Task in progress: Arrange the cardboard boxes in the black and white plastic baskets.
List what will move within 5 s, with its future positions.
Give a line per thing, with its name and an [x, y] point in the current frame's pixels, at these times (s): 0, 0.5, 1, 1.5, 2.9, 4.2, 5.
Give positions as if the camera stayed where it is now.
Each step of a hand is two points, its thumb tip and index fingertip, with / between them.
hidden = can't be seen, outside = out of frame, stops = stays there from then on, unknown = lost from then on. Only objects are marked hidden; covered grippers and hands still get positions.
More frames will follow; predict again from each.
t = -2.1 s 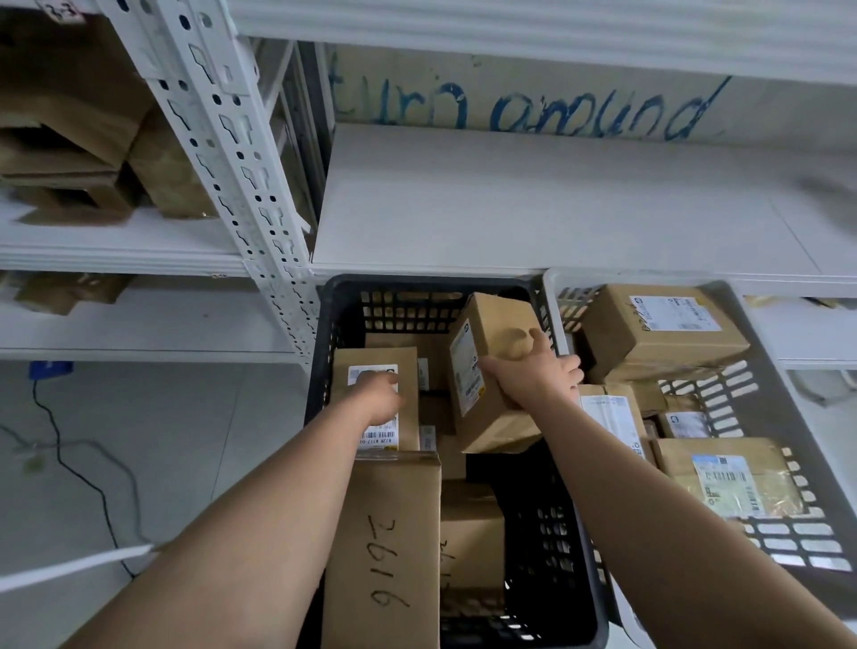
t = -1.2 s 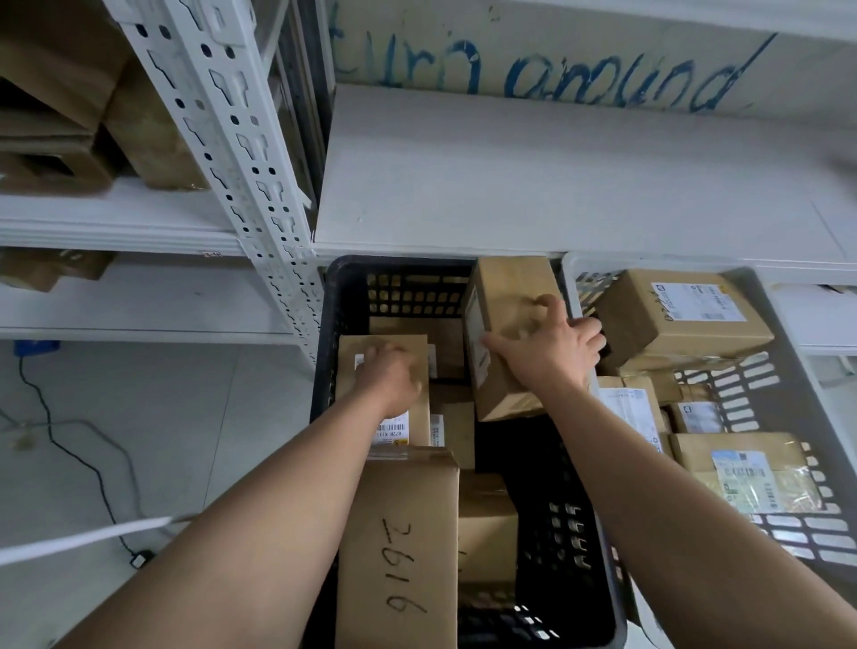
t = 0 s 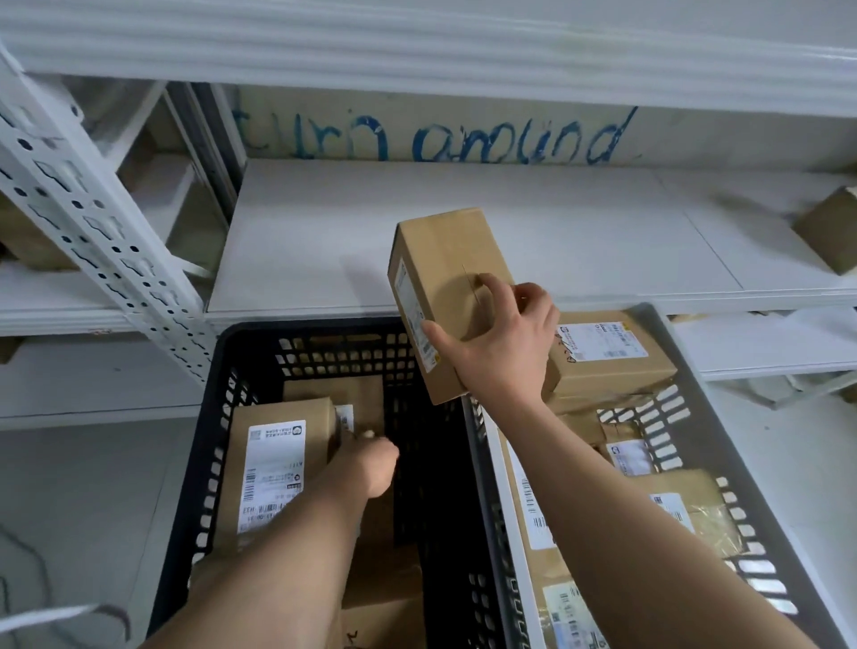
plain taped cardboard box with side label: [449, 297] [439, 298] [432, 292] [417, 296] [366, 434] [370, 440] [376, 428]
left hand: [378, 461]/[386, 456] [350, 481]/[352, 471] [367, 452]/[376, 444] [354, 434]/[367, 408] [293, 477]/[301, 404] [315, 476]/[295, 395] [320, 479]/[296, 391]
right hand: [427, 320]/[479, 275] [408, 320]/[456, 271] [410, 308]/[458, 264] [401, 311]/[452, 268] [362, 442]/[413, 413] [370, 443]/[395, 396] [371, 431]/[383, 382]

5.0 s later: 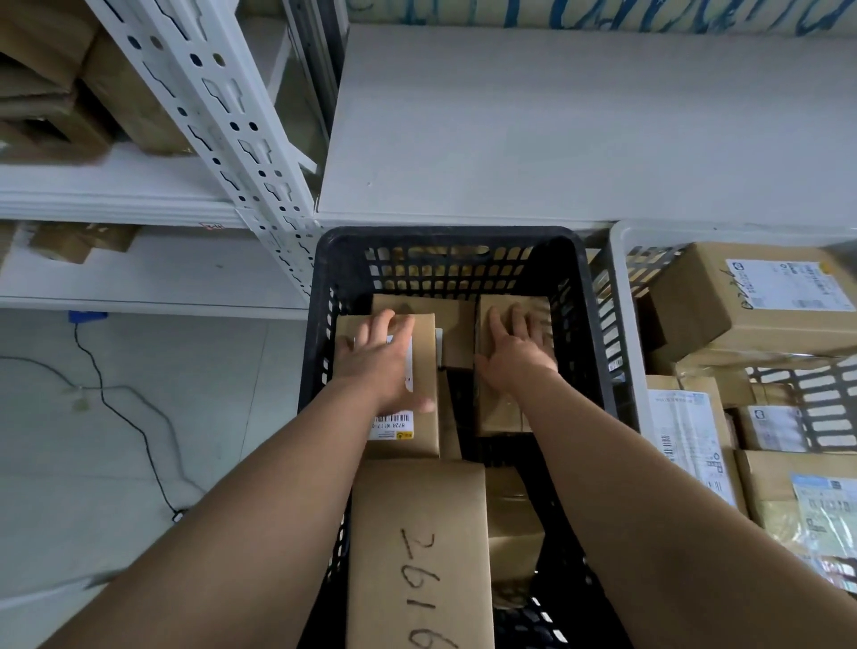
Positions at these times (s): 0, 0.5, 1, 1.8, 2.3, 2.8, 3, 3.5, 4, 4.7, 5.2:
plain taped cardboard box with side label: [514, 361] [510, 369] [516, 383] stops
cardboard box with white and yellow label: [387, 384] [387, 384] [409, 377] [427, 351] [448, 337] [416, 309] [414, 307] [413, 305] [413, 315] stops
cardboard box marked 2616: [419, 562] [419, 562] [419, 562] [419, 562] [419, 562] [419, 562] [419, 562] [419, 562] [419, 562] [439, 589] [481, 522]
left hand: [433, 403]/[409, 308] [420, 394]/[384, 309] [379, 354]/[373, 338] [393, 355]/[349, 312] [393, 345]/[372, 325] [362, 344]/[353, 331] [364, 333]/[356, 333] [355, 335]/[343, 315] [368, 363]/[363, 339] [358, 465]/[375, 494] [483, 444]/[500, 416]
right hand: [480, 358]/[495, 307] [485, 358]/[485, 325] [446, 361]/[450, 345] [515, 355]/[504, 365] [520, 340]/[521, 323] [476, 335]/[478, 308] [484, 326]/[479, 306] [489, 325]/[476, 309] [483, 345]/[476, 334] [472, 449]/[482, 474] [545, 408]/[523, 434]

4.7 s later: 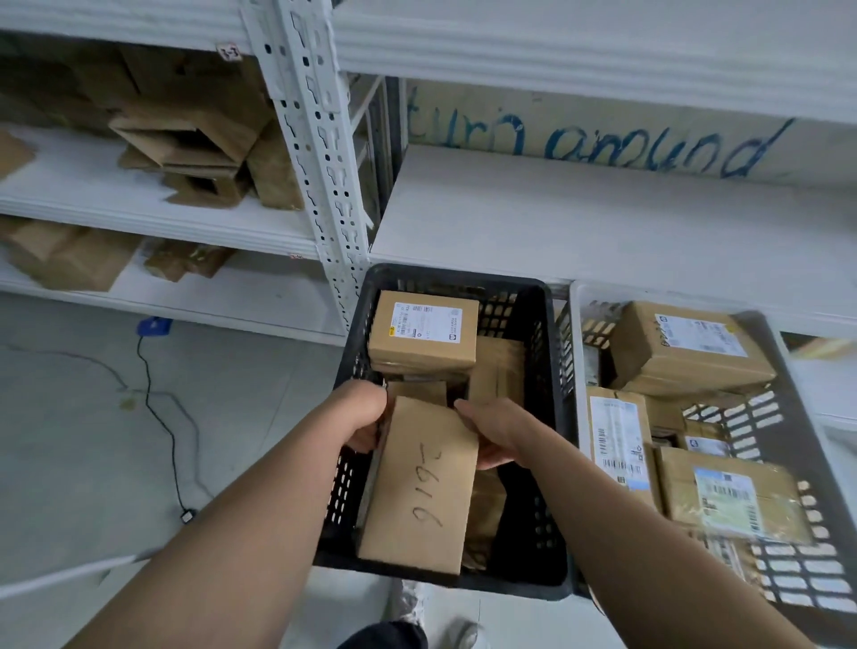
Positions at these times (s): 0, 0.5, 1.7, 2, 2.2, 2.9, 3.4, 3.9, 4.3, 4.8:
cardboard box marked 2616: [420, 484] [454, 440] [416, 392] [415, 398] [414, 396] [414, 396] [414, 396] [414, 396] [413, 386] [420, 390]
taped cardboard box with white and yellow label: [483, 511] [483, 511] [483, 511] [483, 511] [419, 520] [436, 494] [430, 500] [416, 511] stops
left hand: [377, 401]/[385, 425] [461, 389]/[475, 379] [380, 398]/[371, 398] [366, 428]/[368, 431] [370, 462]/[373, 471] [385, 475]/[374, 479] [376, 494]/[373, 485] [374, 487]/[373, 496] [379, 422]/[363, 411] [379, 409]/[360, 395]
right hand: [454, 402]/[461, 428] [506, 379]/[493, 406] [466, 395]/[457, 403] [482, 437]/[472, 444] [486, 467]/[476, 475] [504, 476]/[500, 474] [492, 507]/[486, 500] [474, 503]/[460, 505] [472, 392]/[467, 408] [468, 388]/[467, 398]

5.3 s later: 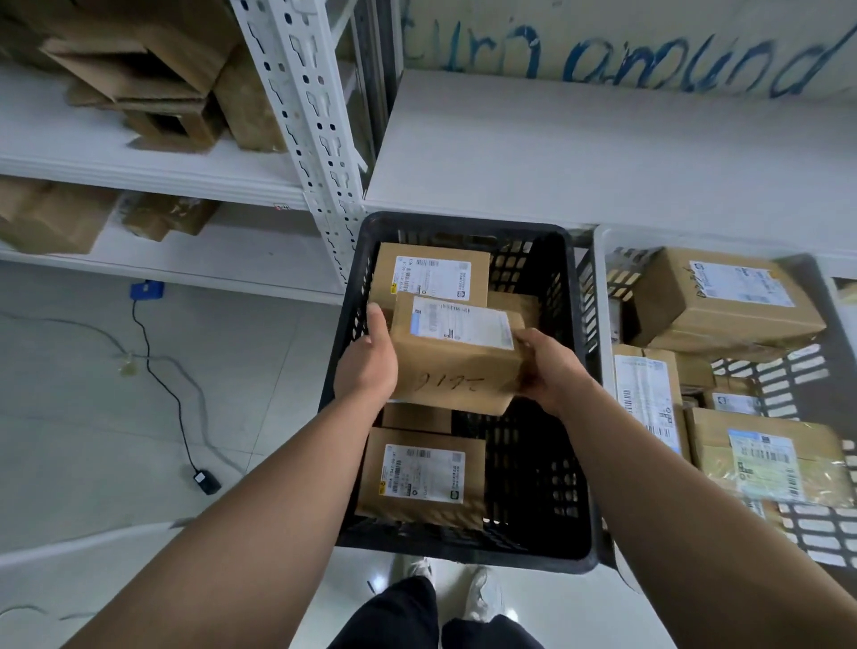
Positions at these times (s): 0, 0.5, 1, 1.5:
cardboard box marked 2616: [455, 353] [422, 360] [418, 349] [424, 340]
left hand: [376, 309]/[394, 359] [380, 362]/[378, 376] [400, 352]/[381, 372] [413, 348]/[410, 359]
right hand: [511, 332]/[506, 345] [474, 354]/[475, 349] [472, 365]/[465, 358] [473, 346]/[468, 336]

